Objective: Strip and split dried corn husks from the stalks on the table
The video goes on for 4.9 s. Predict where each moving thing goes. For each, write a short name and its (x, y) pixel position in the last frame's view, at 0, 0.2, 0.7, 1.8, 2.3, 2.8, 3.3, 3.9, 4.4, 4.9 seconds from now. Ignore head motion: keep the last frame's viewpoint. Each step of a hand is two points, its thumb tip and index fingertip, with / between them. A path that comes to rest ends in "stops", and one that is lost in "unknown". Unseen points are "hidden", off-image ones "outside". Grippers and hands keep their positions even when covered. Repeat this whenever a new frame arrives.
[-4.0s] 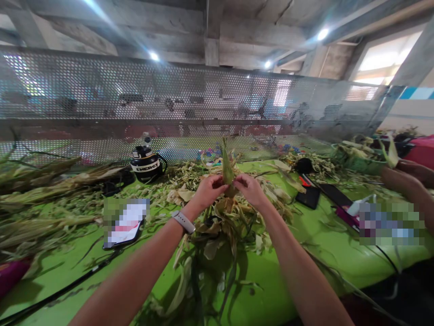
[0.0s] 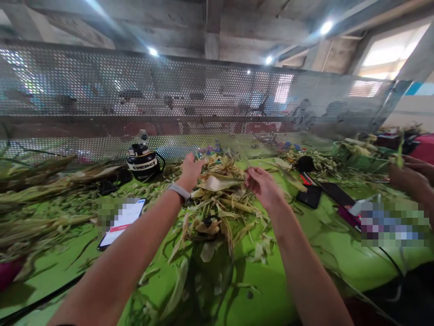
small green corn ear in husk: (245, 165) (225, 173) (201, 192) (176, 221) (169, 205) (167, 193) (180, 200) (179, 203) (176, 201) (149, 195)
black scissors: (207, 224) (207, 224) (207, 224) (207, 224) (211, 219) (222, 202) (212, 204) (213, 205) (215, 198) (213, 199)
right hand: (247, 169)/(248, 173) (229, 182)/(231, 185) (205, 203)/(210, 208) (229, 194)/(229, 191) (219, 224)/(218, 219) (215, 211)/(220, 208) (207, 216)/(210, 217) (206, 216)/(213, 216) (204, 208)/(216, 208) (202, 209)/(212, 211)

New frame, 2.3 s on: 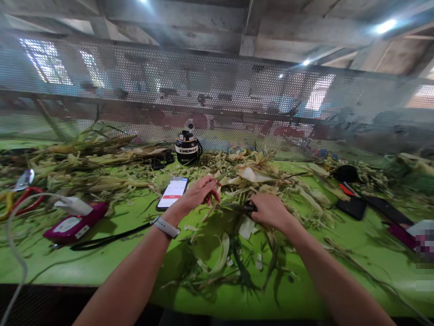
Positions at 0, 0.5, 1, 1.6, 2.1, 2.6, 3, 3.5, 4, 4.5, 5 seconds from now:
small green corn ear in husk: (218, 184) (216, 174) (228, 181) (226, 184) (225, 181) (202, 172) (194, 178) (203, 182) stops
black scissors: (245, 207) (261, 192) (254, 192) (254, 193) (258, 186) (255, 187) (244, 202) (242, 194) stops
left hand: (220, 182)/(220, 188) (215, 178)/(216, 174) (224, 188)/(227, 183) (224, 190)/(227, 184) (224, 186)/(224, 184) (207, 174)/(202, 173) (195, 173)/(193, 178) (214, 180)/(212, 181) (216, 182)/(216, 184) stops
right hand: (255, 212)/(253, 208) (258, 197)/(259, 197) (253, 199)/(252, 202) (251, 199)/(254, 202) (251, 191)/(258, 195) (250, 192)/(253, 198) (241, 207)/(245, 213) (234, 198)/(239, 206) (234, 196)/(240, 206) (235, 194)/(243, 205) (233, 195)/(244, 204)

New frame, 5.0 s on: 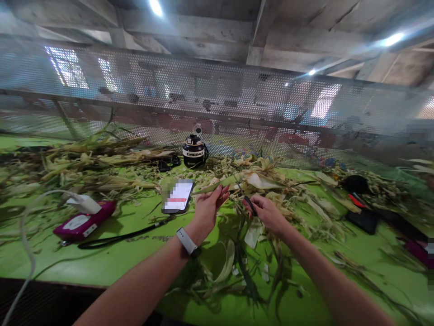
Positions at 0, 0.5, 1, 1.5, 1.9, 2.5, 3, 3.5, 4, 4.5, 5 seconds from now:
small green corn ear in husk: (211, 187) (209, 186) (213, 188) (218, 188) (229, 184) (250, 197) (251, 205) (251, 204) (252, 206) (254, 208) (241, 193)
black scissors: (248, 200) (248, 200) (251, 198) (255, 194) (259, 208) (261, 209) stops
left hand: (225, 187)/(221, 191) (226, 186)/(222, 187) (229, 188)/(227, 186) (231, 190)/(229, 188) (239, 194)/(237, 198) (248, 212)/(245, 217) (254, 220)/(241, 226) (253, 218)/(242, 223) (255, 222)/(240, 225) (249, 206)/(244, 207) (248, 208)/(243, 217)
right hand: (240, 201)/(250, 211) (240, 203)/(251, 211) (244, 198)/(251, 210) (250, 197)/(257, 204) (261, 210)/(264, 211) (244, 203)/(247, 207) (255, 196)/(257, 197) (255, 194)/(261, 198) (259, 189)/(263, 194) (260, 196)/(258, 195) (245, 224)/(237, 224)

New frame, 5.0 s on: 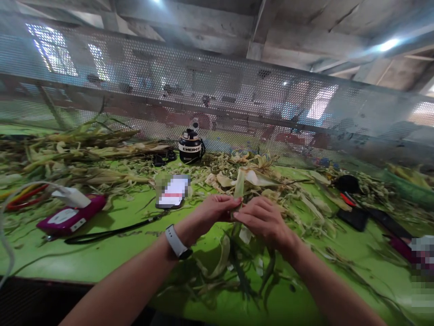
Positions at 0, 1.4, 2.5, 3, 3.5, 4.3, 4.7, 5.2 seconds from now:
left hand: (245, 204)/(240, 213) (240, 202)/(237, 200) (244, 211)/(246, 208) (246, 211)/(246, 211) (245, 212)/(236, 214) (247, 216)/(242, 215) (238, 207)/(235, 207) (239, 204)/(239, 204)
right hand: (241, 220)/(233, 220) (243, 206)/(242, 200) (242, 205)/(246, 199) (241, 201)/(246, 202) (243, 202)/(243, 206) (247, 209)/(245, 211) (244, 213)/(242, 206) (241, 212)/(241, 206)

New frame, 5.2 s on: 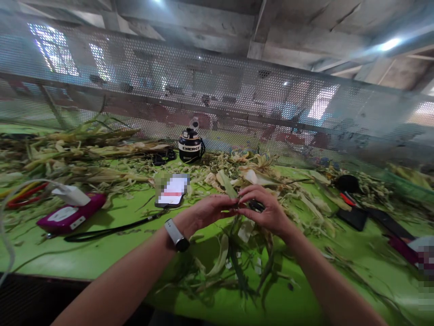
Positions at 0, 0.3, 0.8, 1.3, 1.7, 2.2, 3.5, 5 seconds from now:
left hand: (238, 202)/(238, 203) (240, 204)/(236, 204) (236, 208)/(227, 208) (234, 207)/(230, 208) (232, 204)/(230, 208) (234, 206)/(235, 211) (235, 202)/(232, 203) (241, 202)/(238, 205)
right hand: (240, 211)/(240, 205) (241, 206)/(240, 201) (237, 213)/(238, 210) (239, 213)/(239, 208) (238, 212)/(236, 207) (239, 210)/(238, 208) (240, 206)/(237, 204) (242, 202)/(242, 202)

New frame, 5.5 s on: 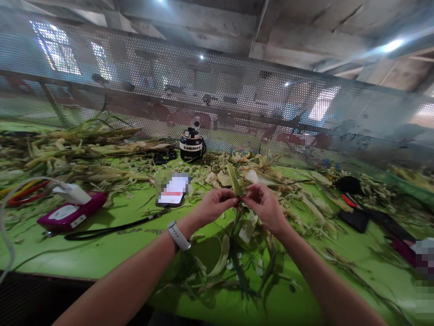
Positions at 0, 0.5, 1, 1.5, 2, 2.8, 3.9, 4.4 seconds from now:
left hand: (241, 203)/(241, 204) (242, 205)/(242, 205) (243, 207)/(242, 202) (243, 204)/(239, 203) (241, 200)/(235, 198) (242, 200)/(238, 199) (241, 200)/(237, 198) (242, 201)/(239, 203)
right hand: (242, 199)/(246, 193) (243, 197)/(246, 200) (245, 196)/(248, 209) (245, 196)/(248, 206) (251, 194)/(251, 200) (246, 198)/(247, 200) (247, 200)/(243, 199) (244, 197)/(245, 198)

